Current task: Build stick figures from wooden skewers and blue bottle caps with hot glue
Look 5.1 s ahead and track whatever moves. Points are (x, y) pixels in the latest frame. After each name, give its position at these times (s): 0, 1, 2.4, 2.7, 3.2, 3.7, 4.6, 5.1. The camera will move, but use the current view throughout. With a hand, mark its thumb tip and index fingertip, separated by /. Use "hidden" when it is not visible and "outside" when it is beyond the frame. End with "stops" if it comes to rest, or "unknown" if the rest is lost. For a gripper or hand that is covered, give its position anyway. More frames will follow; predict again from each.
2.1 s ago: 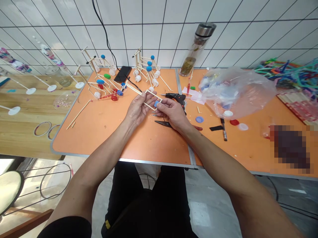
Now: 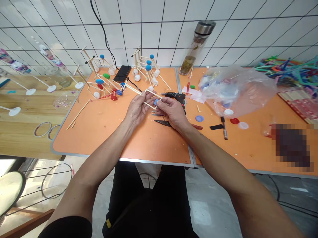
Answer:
wooden skewer frame with light blue bottle cap: (146, 97) (143, 95) (153, 104) (154, 102) (151, 103) (144, 93) (151, 90) (155, 94)
left hand: (145, 92)/(150, 90) (141, 91)/(147, 88) (157, 96)/(156, 101) (157, 95)/(154, 101) (159, 97)/(154, 104) (143, 84)/(147, 87) (152, 89)/(150, 85) (154, 97)/(149, 97)
right hand: (155, 101)/(157, 103) (161, 96)/(158, 100) (154, 103)/(160, 107) (153, 102)/(160, 107) (150, 105)/(155, 108) (160, 97)/(164, 91) (156, 100)/(162, 89) (163, 100)/(168, 89)

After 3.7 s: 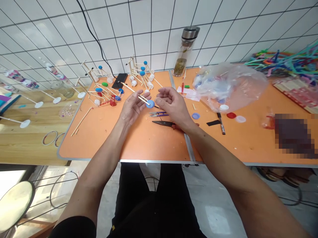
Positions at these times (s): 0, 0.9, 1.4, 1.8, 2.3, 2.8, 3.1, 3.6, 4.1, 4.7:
wooden skewer frame with light blue bottle cap: (139, 97) (144, 94) (150, 97) (149, 106) (148, 107) (142, 99) (143, 99) stops
left hand: (137, 89)/(142, 91) (145, 92)/(144, 89) (148, 100)/(144, 100) (154, 114)/(152, 98) (153, 113)/(152, 101) (150, 102)/(144, 91) stops
right hand: (152, 99)/(157, 93) (150, 102)/(156, 92) (157, 102)/(161, 91) (155, 112)/(152, 100) (151, 114)/(149, 98) (153, 104)/(158, 96) (152, 102)/(157, 101) (152, 102)/(156, 103) (153, 102)/(157, 104) (156, 102)/(158, 101)

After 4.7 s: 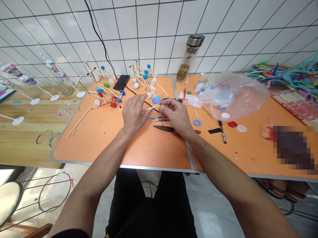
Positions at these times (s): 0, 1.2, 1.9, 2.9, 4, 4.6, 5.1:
wooden skewer frame with light blue bottle cap: (148, 104) (155, 109) (154, 107) (144, 101) (141, 97) stops
black hot glue gun: hidden (175, 106) (175, 106) (175, 106) (173, 95) (170, 96) (177, 91)
left hand: (154, 107)/(147, 94) (158, 113)/(158, 101) (156, 112)/(156, 100) (151, 105)/(146, 92) (145, 102)/(142, 90) stops
right hand: (159, 106)/(161, 106) (165, 103)/(166, 106) (165, 100)/(167, 100) (199, 95)/(194, 96) (175, 107)/(181, 97) (169, 103)/(175, 107) (175, 95)/(175, 100)

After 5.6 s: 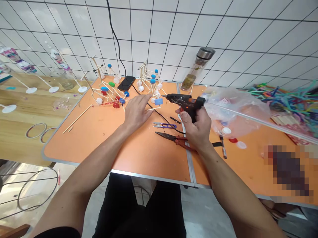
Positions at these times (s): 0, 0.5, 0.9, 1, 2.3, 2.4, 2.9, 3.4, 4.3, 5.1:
black hot glue gun: (186, 103) (185, 105) (184, 105) (184, 105) (184, 105) (184, 104) (184, 104) (185, 105) (186, 103) (180, 107)
left hand: (151, 109)/(152, 96) (152, 110)/(154, 97) (152, 110)/(155, 98) (152, 110)/(155, 98) (152, 110)/(156, 99) (152, 111)/(156, 99) (153, 110)/(156, 98) (153, 110)/(155, 98) (153, 109)/(153, 96) (152, 104)/(147, 92)
right hand: (181, 112)/(182, 107) (179, 113)/(181, 110) (180, 113)/(180, 111) (180, 113)/(181, 112) (180, 113)/(181, 111) (180, 113)/(181, 110) (180, 113)/(182, 111) (181, 113)/(183, 110) (182, 110)/(182, 107) (177, 115)/(177, 114)

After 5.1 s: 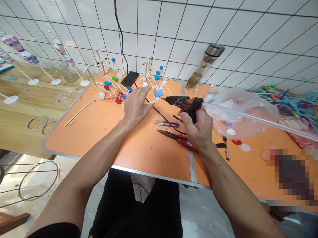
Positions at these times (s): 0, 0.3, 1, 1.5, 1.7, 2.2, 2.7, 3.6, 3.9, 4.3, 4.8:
wooden skewer frame with light blue bottle cap: (149, 98) (149, 98) (149, 98) (149, 98) (149, 98) (149, 98) (149, 98) (150, 98) (150, 97) (148, 95) (156, 111)
black hot glue gun: (186, 104) (185, 105) (185, 105) (186, 105) (185, 105) (185, 105) (186, 104) (186, 104) (187, 103) (193, 100) (195, 103)
left hand: (156, 101)/(151, 88) (155, 101)/(152, 88) (156, 101)/(152, 88) (156, 102)/(152, 88) (156, 102)/(153, 88) (155, 102)/(152, 89) (156, 102)/(152, 89) (158, 102)/(153, 89) (158, 102)/(153, 88) (160, 98)/(152, 87) (161, 100)/(165, 103)
right hand: (181, 113)/(181, 112) (181, 113)/(182, 112) (180, 113)/(181, 111) (182, 113)/(183, 112) (181, 113)/(182, 111) (181, 113)/(182, 111) (183, 113)/(182, 110) (182, 112)/(183, 111) (182, 110)/(182, 108) (189, 109)/(187, 104) (189, 112)/(189, 106)

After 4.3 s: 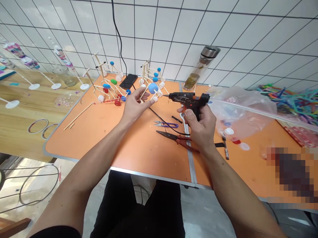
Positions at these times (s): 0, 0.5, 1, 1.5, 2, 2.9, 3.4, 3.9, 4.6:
wooden skewer frame with light blue bottle cap: (146, 97) (154, 113) (155, 114) (155, 114) (155, 115) (155, 115) (155, 115) (155, 116) (151, 111)
left hand: (157, 100)/(149, 89) (158, 102)/(163, 104) (159, 104)/(163, 106) (159, 105)/(163, 106) (159, 106)/(164, 107) (159, 106)/(164, 107) (159, 105)/(163, 106) (160, 107)/(164, 108) (149, 93)/(160, 96)
right hand: (185, 109)/(184, 105) (185, 113)/(185, 107) (184, 114)/(182, 111) (183, 114)/(182, 111) (184, 114)/(183, 110) (185, 114)/(184, 109) (184, 115)/(183, 112) (184, 114)/(183, 110) (188, 113)/(186, 109)

